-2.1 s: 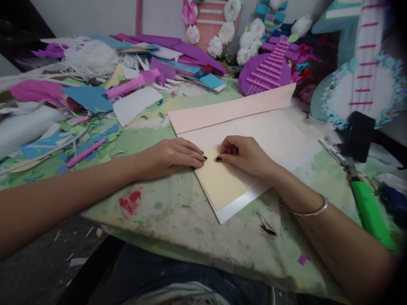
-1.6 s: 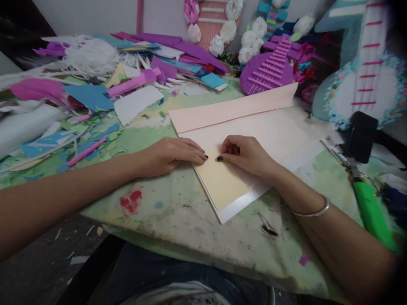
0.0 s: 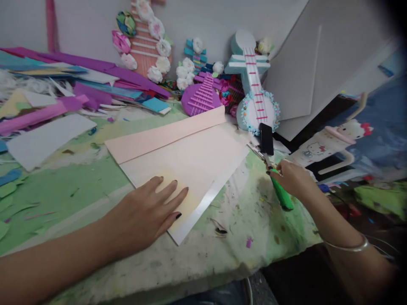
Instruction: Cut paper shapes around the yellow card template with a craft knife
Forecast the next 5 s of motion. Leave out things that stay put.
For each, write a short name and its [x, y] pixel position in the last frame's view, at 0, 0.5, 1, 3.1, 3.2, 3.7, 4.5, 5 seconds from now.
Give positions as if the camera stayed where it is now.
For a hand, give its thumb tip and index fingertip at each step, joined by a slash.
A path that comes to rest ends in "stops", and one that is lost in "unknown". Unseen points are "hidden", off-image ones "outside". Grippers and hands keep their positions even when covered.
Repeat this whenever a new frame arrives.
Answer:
green and black craft knife: [279, 184] [290, 180] [237, 156] [214, 177] [213, 167] [210, 135] [201, 148] [201, 153]
left hand: [177, 210]/[187, 191] [176, 211]/[187, 193] [175, 211]/[187, 192] [179, 210]/[187, 191] [179, 210]/[188, 191] [179, 213]/[181, 188] [181, 213]/[182, 187] [181, 212]/[175, 181]
right hand: [270, 172]/[277, 172] [288, 182]/[286, 188] [236, 146]/[235, 156] [215, 175]/[214, 143] [223, 157]/[213, 139] [195, 139]/[190, 143] [177, 160]/[177, 158] [177, 163]/[177, 160]

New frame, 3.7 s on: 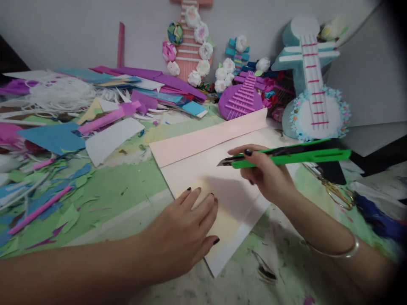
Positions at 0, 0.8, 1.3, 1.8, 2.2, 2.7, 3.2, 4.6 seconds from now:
green and black craft knife: [287, 157] [263, 168] [264, 175] [266, 178] [267, 180] [268, 181] [268, 181] [270, 184]
left hand: [216, 236]/[218, 203] [217, 236]/[218, 203] [219, 236]/[211, 194] stops
right hand: [243, 152]/[235, 155] [216, 171]/[215, 169] [214, 174]/[215, 171] [214, 175]/[214, 173] [214, 176]/[215, 174] [213, 177]/[215, 176] stops

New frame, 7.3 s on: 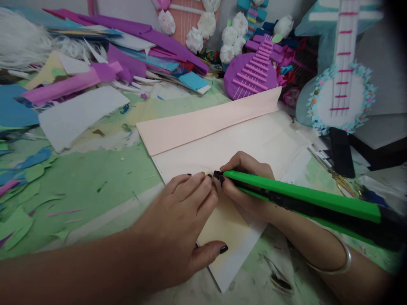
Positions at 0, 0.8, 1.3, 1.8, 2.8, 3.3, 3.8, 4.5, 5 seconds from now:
green and black craft knife: [308, 204] [310, 206] [313, 206] [314, 208] [320, 212] [320, 216] [321, 218] [301, 226] [293, 223]
left hand: [225, 240]/[216, 193] [224, 240]/[216, 192] [224, 241]/[216, 193] [225, 240]/[216, 193] [225, 240]/[216, 194] [225, 241]/[216, 194] [226, 241]/[217, 191] [222, 242]/[219, 190] [234, 236]/[219, 188]
right hand: [225, 181]/[228, 178] [227, 181]/[230, 180] [229, 181]/[232, 181] [228, 182]/[231, 181] [232, 186]/[235, 186] [232, 186]/[235, 186] [232, 191]/[233, 187] [233, 194]/[235, 190] [235, 197]/[236, 193]

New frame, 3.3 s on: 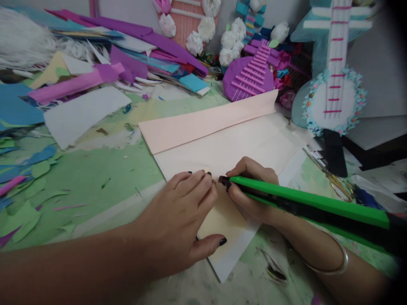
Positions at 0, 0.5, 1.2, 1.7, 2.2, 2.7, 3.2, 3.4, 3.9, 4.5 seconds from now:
green and black craft knife: [312, 208] [313, 210] [295, 219] [287, 217] [290, 213] [295, 220] [293, 226] [296, 230] [304, 240] [310, 244]
left hand: [224, 235]/[216, 191] [225, 235]/[216, 188] [222, 236]/[219, 187] [233, 230]/[219, 185] [230, 228]/[218, 184] [228, 227]/[217, 185] [228, 228]/[221, 188] [229, 227]/[221, 188] stops
right hand: [231, 183]/[234, 183] [231, 187]/[232, 184] [232, 190]/[234, 187] [233, 194]/[235, 189] [235, 195]/[236, 190] [236, 196]/[238, 192] [237, 197]/[238, 197] [239, 200]/[243, 202] [244, 203]/[248, 205] [246, 208]/[250, 209]

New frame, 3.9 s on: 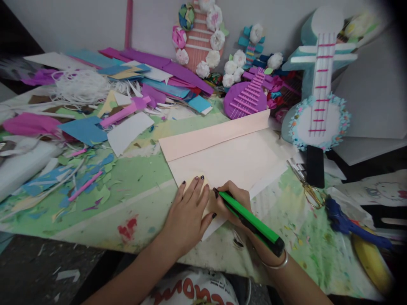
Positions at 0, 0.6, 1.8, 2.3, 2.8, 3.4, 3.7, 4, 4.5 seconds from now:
green and black craft knife: [251, 220] [253, 222] [258, 232] [260, 237] [263, 240] [267, 245] [268, 247] [268, 249] [271, 251]
right hand: [221, 198]/[222, 199] [222, 200]/[223, 201] [225, 204]/[227, 206] [226, 207]/[227, 207] [228, 209]/[228, 209] [230, 212]/[229, 211] [231, 213]/[231, 213] [232, 215]/[231, 214] [233, 217]/[233, 216]

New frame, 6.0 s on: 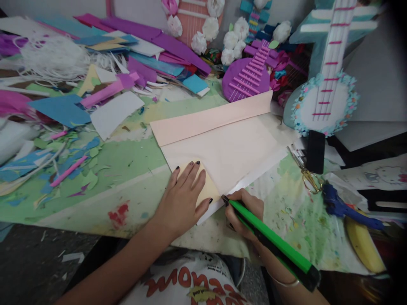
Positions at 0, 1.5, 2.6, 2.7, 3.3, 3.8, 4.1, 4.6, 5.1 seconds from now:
green and black craft knife: [271, 238] [285, 237] [277, 172] [258, 152] [221, 131] [225, 137] [218, 138] [205, 143] [205, 144]
right hand: [230, 205]/[231, 205] [238, 203]/[241, 201] [231, 154]/[232, 141] [213, 148]/[213, 138] [202, 134]/[199, 139] [199, 141]/[193, 137] [187, 149]/[190, 150] [180, 155]/[188, 156] [180, 156]/[187, 157]

